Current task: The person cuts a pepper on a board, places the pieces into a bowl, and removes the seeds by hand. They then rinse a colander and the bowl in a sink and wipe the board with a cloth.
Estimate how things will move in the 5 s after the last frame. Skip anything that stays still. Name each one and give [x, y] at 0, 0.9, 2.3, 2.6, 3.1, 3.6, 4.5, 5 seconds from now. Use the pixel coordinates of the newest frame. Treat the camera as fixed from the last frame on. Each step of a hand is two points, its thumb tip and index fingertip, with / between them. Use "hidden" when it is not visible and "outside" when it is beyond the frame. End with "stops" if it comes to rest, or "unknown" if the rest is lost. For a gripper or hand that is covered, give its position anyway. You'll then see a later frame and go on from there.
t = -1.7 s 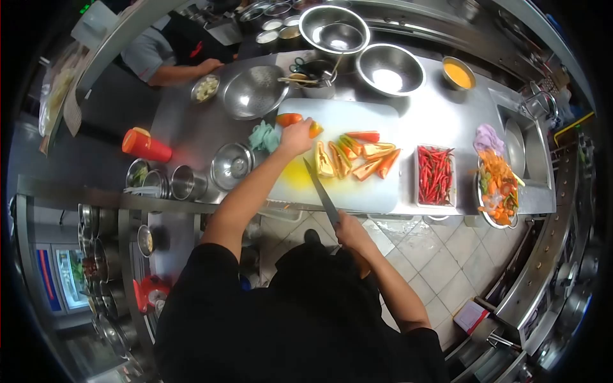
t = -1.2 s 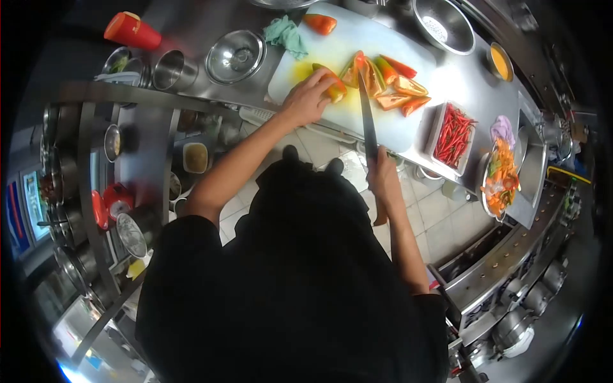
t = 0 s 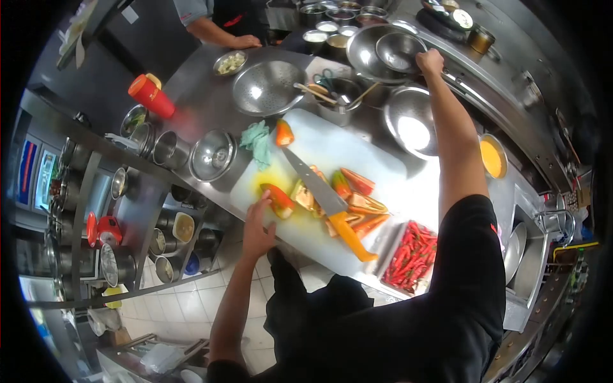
yellow-handled kitchen knife: [330, 203] [330, 203] [293, 242] [286, 262] [292, 225] [298, 226] [267, 246] [319, 238]
small steel bowl: [399, 53] [514, 273] hidden hidden hidden hidden [508, 260] [508, 260]
small orange-red pepper piece: [284, 133] [284, 133] hidden hidden hidden hidden [306, 113] [293, 153]
red-orange pepper piece with green tinge: [278, 199] [285, 206] [275, 194] [281, 197] [284, 189] [285, 187] [317, 186] [317, 186]
left hand: [272, 225]/[271, 200] [282, 221]/[276, 195] [273, 215]/[276, 201] [276, 217]/[282, 202] [278, 209]/[281, 196] [283, 207]/[286, 194] [301, 121]/[306, 112] [295, 155]/[295, 147]
right hand: [420, 54]/[425, 56] [528, 263]/[524, 268] [285, 257]/[292, 249] [281, 279]/[287, 272] [288, 245]/[292, 238] [292, 238]/[299, 233] [267, 256]/[272, 247] [314, 245]/[322, 232]

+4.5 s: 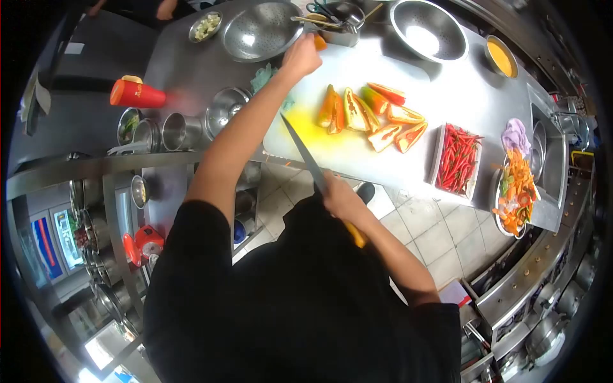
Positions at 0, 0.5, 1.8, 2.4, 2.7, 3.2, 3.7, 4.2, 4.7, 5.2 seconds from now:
yellow-handled kitchen knife: [322, 182] [362, 159] [329, 141] [333, 192] [357, 166] [384, 116] [386, 63] [397, 67] stops
small orange-red pepper piece: [318, 41] [323, 82] [274, 118] [296, 101] [296, 101] [309, 101] [274, 189] [398, 160] [524, 208] [550, 210]
left hand: [313, 51]/[314, 41] [319, 85]/[315, 77] [298, 129]/[297, 116] [276, 97]/[277, 96] [278, 87]/[282, 81] [307, 90]/[306, 81] [258, 190]/[256, 183] [379, 140]/[375, 140] [502, 186]/[502, 183] [533, 182]/[531, 178]
right hand: [326, 192]/[327, 182] [365, 167]/[369, 153] [324, 155]/[329, 145] [329, 207]/[336, 201] [354, 185]/[360, 179] [396, 151]/[402, 136] [401, 73]/[395, 65] [398, 155]/[392, 146] [505, 191]/[506, 182] [534, 196]/[533, 192]

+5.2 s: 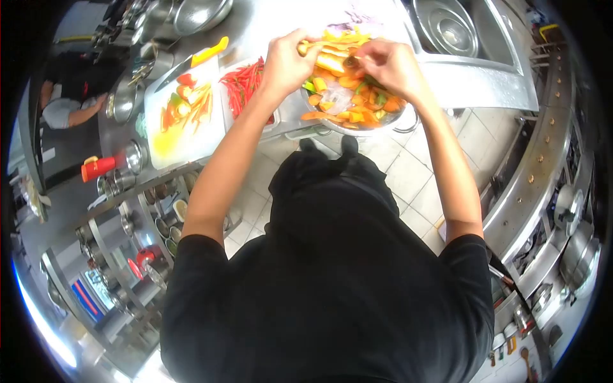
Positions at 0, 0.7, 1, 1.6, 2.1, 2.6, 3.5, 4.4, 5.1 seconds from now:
small orange-red pepper piece: [328, 56] [330, 38] [265, 67] [141, 138] [144, 135] stops
orange pepper half: [165, 119] [165, 119] [165, 119] [165, 119] [149, 95] [329, 46] [335, 45] [148, 131] [158, 124]
red-orange pepper piece with green tinge: [172, 113] [172, 113] [172, 113] [172, 113] [172, 113] [172, 113] [172, 113] [172, 113] [157, 136]
left hand: [318, 47]/[312, 46] [326, 41]/[321, 40] [283, 68]/[277, 63] [150, 123]/[150, 114] [142, 91]/[140, 89] [319, 34]/[321, 30] [330, 37]/[330, 35] [157, 138]/[147, 134] [141, 127]/[140, 123]
right hand: [361, 60]/[360, 55] [374, 50]/[381, 52] [395, 48]/[389, 46] [192, 115]/[189, 111] [177, 113]/[168, 104] [341, 51]/[340, 42] [349, 58]/[342, 45] [197, 102]/[189, 101] [173, 126]/[167, 126]

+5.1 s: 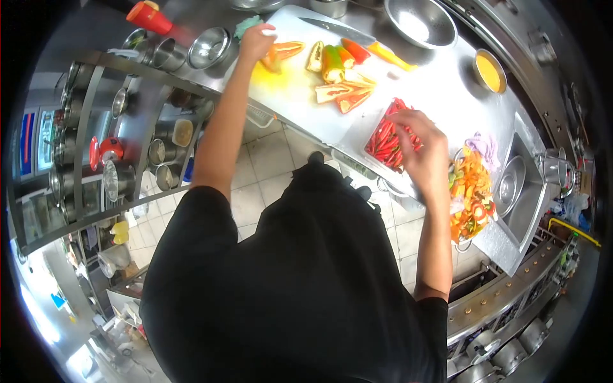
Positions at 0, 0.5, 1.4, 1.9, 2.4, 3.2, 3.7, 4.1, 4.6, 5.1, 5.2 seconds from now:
red-orange pepper piece with green tinge: [271, 59] [268, 70] [434, 171] [477, 200] [473, 184] [467, 178] [479, 185] [398, 94] [255, 63] stops
green-orange pepper half: [332, 63] [332, 63] [332, 63] [332, 63] [332, 63] [332, 63] [332, 63] [332, 63] [332, 59] [320, 61] [329, 59]
left hand: [270, 34]/[271, 29] [269, 48]/[264, 48] [468, 180]/[462, 173] [482, 203]/[486, 189] [483, 192]/[482, 188] [478, 180]/[476, 177] [490, 195]/[491, 191] [395, 100]/[395, 93] [254, 84]/[249, 77] [317, 52]/[318, 51] [321, 49]/[320, 49]
right hand: [402, 128]/[397, 119] [376, 129]/[368, 122] [414, 271]/[418, 263] [493, 222]/[495, 208] [487, 205]/[491, 201] [488, 208]/[489, 206] [487, 205]/[489, 206] [495, 235]/[498, 222] [332, 73]/[344, 62] [331, 80]/[330, 72] [339, 77]/[338, 68]

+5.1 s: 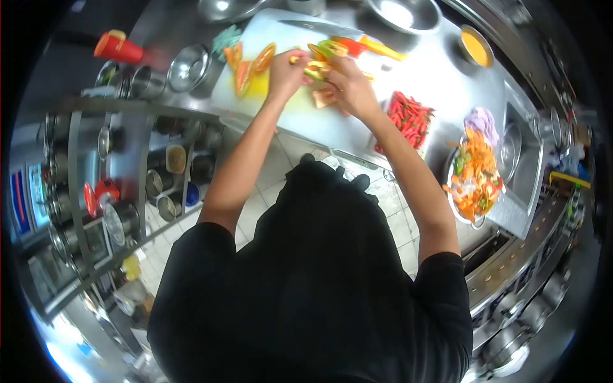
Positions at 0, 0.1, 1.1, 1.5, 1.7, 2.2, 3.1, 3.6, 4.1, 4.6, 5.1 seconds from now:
green-orange pepper half: [314, 66] [322, 62] [485, 170] [480, 176] [486, 173] [415, 107] [256, 34] [247, 38] stops
yellow-green pepper half: hidden hidden hidden hidden hidden hidden [295, 59] [364, 53] [474, 161] [475, 152] [480, 168]
left hand: [310, 57]/[310, 55] [315, 53]/[313, 53] [499, 157]/[492, 161] [499, 159]/[492, 156] [504, 159]/[501, 156] [513, 166]/[511, 162] [241, 38]/[240, 35] [353, 41]/[360, 38] [484, 147]/[482, 148] [489, 144]/[487, 143] [494, 160]/[491, 158]
right hand: [330, 84]/[329, 77] [338, 81]/[335, 71] [496, 180]/[499, 180] [501, 182]/[502, 184] [505, 182]/[506, 174] [498, 173]/[497, 169] [290, 79]/[296, 67] [355, 70]/[352, 60] [507, 179]/[496, 176] [496, 191]/[499, 187] [505, 182]/[507, 181]

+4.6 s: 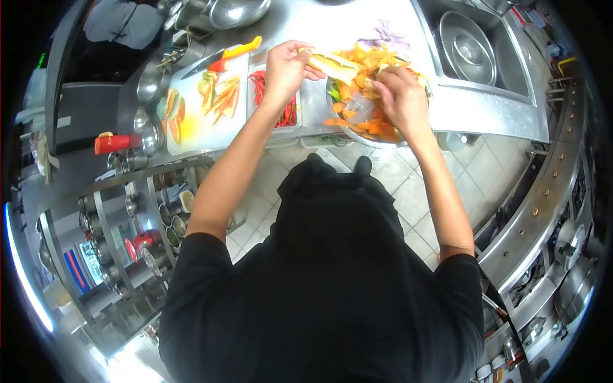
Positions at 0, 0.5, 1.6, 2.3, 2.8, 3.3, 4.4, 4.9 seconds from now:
yellow-green pepper half: [332, 65] [349, 75] [374, 50] [209, 82] [167, 102] [172, 102] stops
green and red pepper half: [208, 84] [208, 84] [208, 84] [208, 84] [208, 84] [180, 93] [349, 82] [368, 73]
left hand: [309, 48]/[315, 48] [325, 56]/[333, 57] [356, 40]/[363, 34] [358, 60]/[356, 52] [165, 113]/[158, 110] [168, 88]/[178, 80] [325, 71]/[333, 61] [340, 83]/[344, 64]
right hand: [378, 84]/[379, 76] [382, 64]/[383, 62] [392, 73]/[399, 77] [384, 76]/[384, 48] [203, 102]/[204, 100] [182, 110]/[187, 102] [382, 95]/[382, 89] [390, 98]/[386, 80]

